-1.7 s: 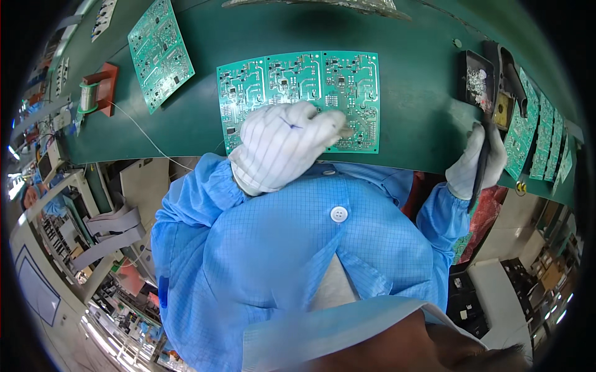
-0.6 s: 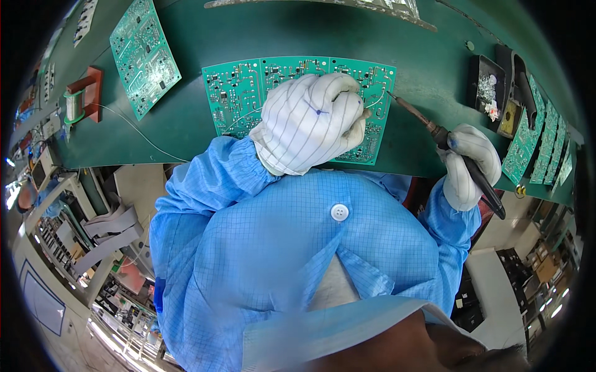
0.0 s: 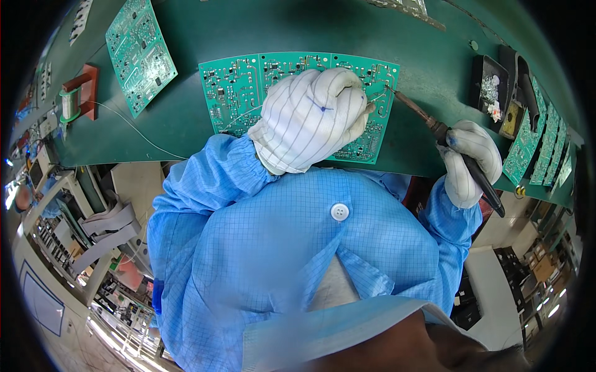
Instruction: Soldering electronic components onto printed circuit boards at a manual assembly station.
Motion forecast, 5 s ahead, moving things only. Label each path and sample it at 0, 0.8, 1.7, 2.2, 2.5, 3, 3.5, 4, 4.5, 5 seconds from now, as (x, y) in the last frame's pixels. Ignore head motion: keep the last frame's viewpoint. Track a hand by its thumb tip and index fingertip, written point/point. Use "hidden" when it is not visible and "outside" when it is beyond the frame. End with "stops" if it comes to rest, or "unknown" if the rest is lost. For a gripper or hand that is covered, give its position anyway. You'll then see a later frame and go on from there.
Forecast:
green three-section circuit board panel: (300, 106) (300, 106) (300, 106) (300, 106) (300, 106) (300, 106) (297, 104) (298, 104) (294, 85) (294, 85)
soldering iron with black handle: (444, 135) (443, 134) (492, 140) (440, 142) (439, 141) (442, 143) (495, 143) (462, 129) (460, 124) (458, 123)
thin silver solder wire: (181, 158) (182, 157) (176, 158) (178, 159) (178, 158) (180, 159) (170, 167) (169, 170) (170, 164) (173, 164)
left hand: (355, 107)/(351, 96) (353, 105)/(349, 99) (349, 104)/(347, 104) (344, 104)/(348, 104) (343, 104)/(347, 104) (341, 103)/(345, 103) (320, 120)/(324, 113) (312, 118)/(310, 117) (317, 102)/(313, 99) (312, 112)/(314, 112)
right hand: (447, 155)/(451, 138) (445, 156)/(450, 137) (488, 152)/(498, 144) (442, 157)/(454, 146) (436, 159)/(450, 144) (437, 158)/(454, 144) (484, 140)/(496, 139) (463, 139)/(477, 133) (456, 135)/(471, 129) (457, 135)/(470, 126)

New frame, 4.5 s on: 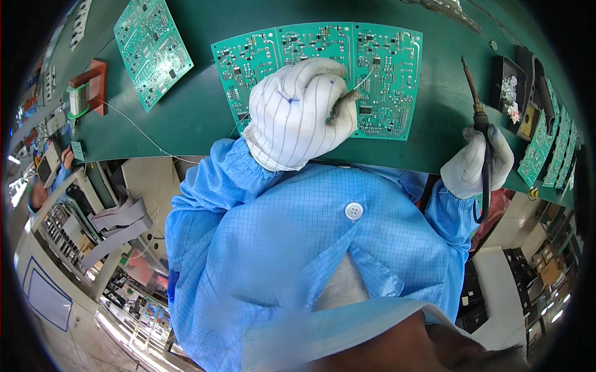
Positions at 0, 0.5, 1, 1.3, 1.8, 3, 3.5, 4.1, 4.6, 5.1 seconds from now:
soldering iron with black handle: (481, 124) (479, 123) (460, 131) (457, 129) (456, 135) (409, 163) (504, 139) (464, 145) (466, 145) (461, 153)
thin silver solder wire: (186, 160) (189, 159) (189, 159) (190, 159) (191, 157) (194, 160) (193, 158) (193, 158) (195, 168) (204, 159)
left hand: (341, 96)/(339, 94) (336, 107)/(339, 107) (341, 108)/(342, 103) (337, 113)/(340, 110) (346, 119)/(347, 119) (350, 112)/(350, 113) (348, 111)/(350, 112) (346, 122)/(348, 111) (340, 137)/(337, 130) (364, 132)/(364, 126)
right hand: (477, 135)/(492, 130) (478, 135)/(491, 126) (462, 142)/(473, 136) (451, 137)/(468, 133) (450, 147)/(466, 141) (404, 171)/(417, 167) (495, 145)/(506, 143) (460, 156)/(474, 150) (461, 155)/(475, 149) (466, 176)/(472, 160)

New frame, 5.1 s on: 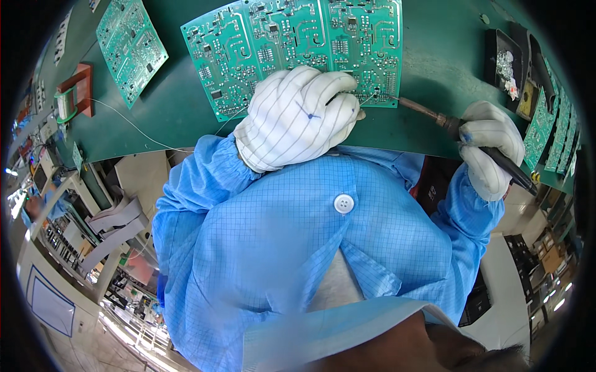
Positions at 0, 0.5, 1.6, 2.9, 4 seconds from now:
soldering iron with black handle: (456, 129) (451, 118) (516, 126) (334, 159) (427, 121)
thin silver solder wire: (181, 150) (183, 149) (179, 159) (169, 174) (154, 184)
left hand: (349, 111)/(347, 104) (348, 112)/(346, 105) (329, 122)/(322, 122) (313, 151)/(328, 139) (265, 135)/(251, 122)
right hand: (464, 155)/(469, 136) (458, 147)/(459, 124) (516, 126)/(521, 121) (333, 166)/(339, 165) (424, 137)/(441, 128)

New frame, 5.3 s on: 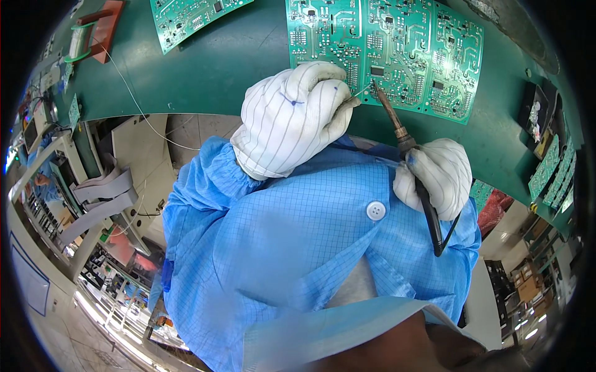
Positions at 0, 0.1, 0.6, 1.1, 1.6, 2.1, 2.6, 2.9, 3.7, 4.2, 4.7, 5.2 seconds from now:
green three-section circuit board panel: (397, 54) (397, 54) (397, 54) (397, 54) (397, 54) (394, 49) (447, 96) stops
soldering iron with black handle: (409, 149) (408, 149) (408, 148) (483, 154) (523, 147) (515, 137) (518, 143) (518, 142) stops
thin silver solder wire: (188, 148) (188, 148) (189, 149) (186, 146) (184, 135) (172, 135) (212, 119) (213, 117) (215, 117) (211, 119) (210, 120) (203, 121)
left hand: (345, 102)/(339, 96) (346, 102)/(340, 95) (348, 101)/(341, 91) (342, 99)/(339, 93) (332, 72)/(320, 66) (300, 35)/(279, 15) (367, 81)/(350, 66) (365, 79)/(347, 68) (367, 79)/(347, 69) (366, 79)/(344, 69) (367, 80)/(345, 71) (371, 80)/(354, 66)
right hand: (403, 152)/(417, 153) (403, 153)/(417, 154) (405, 151)/(416, 153) (483, 158)/(495, 157) (517, 159)/(526, 156) (510, 146)/(519, 142) (509, 150)/(518, 146) (510, 150)/(518, 146) (505, 147)/(516, 144) (508, 146)/(521, 146) stops

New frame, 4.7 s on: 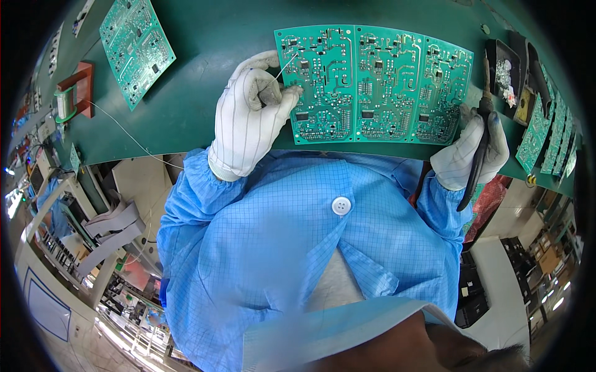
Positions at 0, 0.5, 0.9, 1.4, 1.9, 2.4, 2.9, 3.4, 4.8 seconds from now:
soldering iron with black handle: (487, 108) (485, 108) (466, 108) (480, 91) (471, 88) (471, 89) (471, 90) (527, 137) (416, 77)
thin silver solder wire: (168, 164) (162, 166) (163, 162) (184, 129) (187, 129) (189, 125) (186, 128) (166, 150) (164, 154)
left hand: (297, 94)/(272, 92) (296, 93)/(276, 86) (308, 78)/(296, 70) (380, 76)/(374, 66) (370, 74)/(364, 66) (369, 69)/(367, 63) (373, 70)/(367, 63) (338, 83)/(335, 72) (320, 68)/(316, 61)
right hand: (475, 119)/(494, 117) (474, 119)/(493, 114) (475, 126)/(487, 114) (491, 112)/(491, 90) (480, 112)/(479, 90) (481, 112)/(481, 93) (482, 117)/(482, 96) (507, 129)/(516, 121) (426, 110)/(427, 81)

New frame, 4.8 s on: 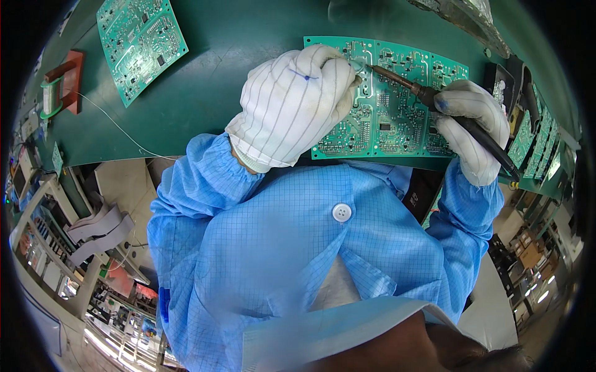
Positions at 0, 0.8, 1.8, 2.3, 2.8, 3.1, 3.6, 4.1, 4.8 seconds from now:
green three-section circuit board panel: (400, 100) (400, 100) (402, 88) (402, 74) stops
soldering iron with black handle: (432, 99) (442, 104) (456, 120) (404, 157) (393, 157) (392, 158) (400, 156) (488, 148) (407, 160)
thin silver solder wire: (168, 158) (169, 162) (176, 175) (178, 167) (179, 166) (179, 166) (179, 168) stops
left hand: (340, 77)/(339, 71) (335, 79)/(337, 73) (328, 118)/(324, 114) (334, 107)/(329, 101) (333, 105)/(331, 99) (331, 100)/(330, 98) (321, 106)/(323, 106) (317, 127)/(310, 127) (324, 125)/(321, 121)
right hand: (438, 129)/(442, 103) (450, 135)/(452, 109) (456, 132)/(467, 124) (400, 169)/(414, 163) (385, 167)/(398, 162) (386, 164)/(399, 162) (402, 164)/(413, 159) (480, 153)/(489, 147) (406, 188)/(412, 169)

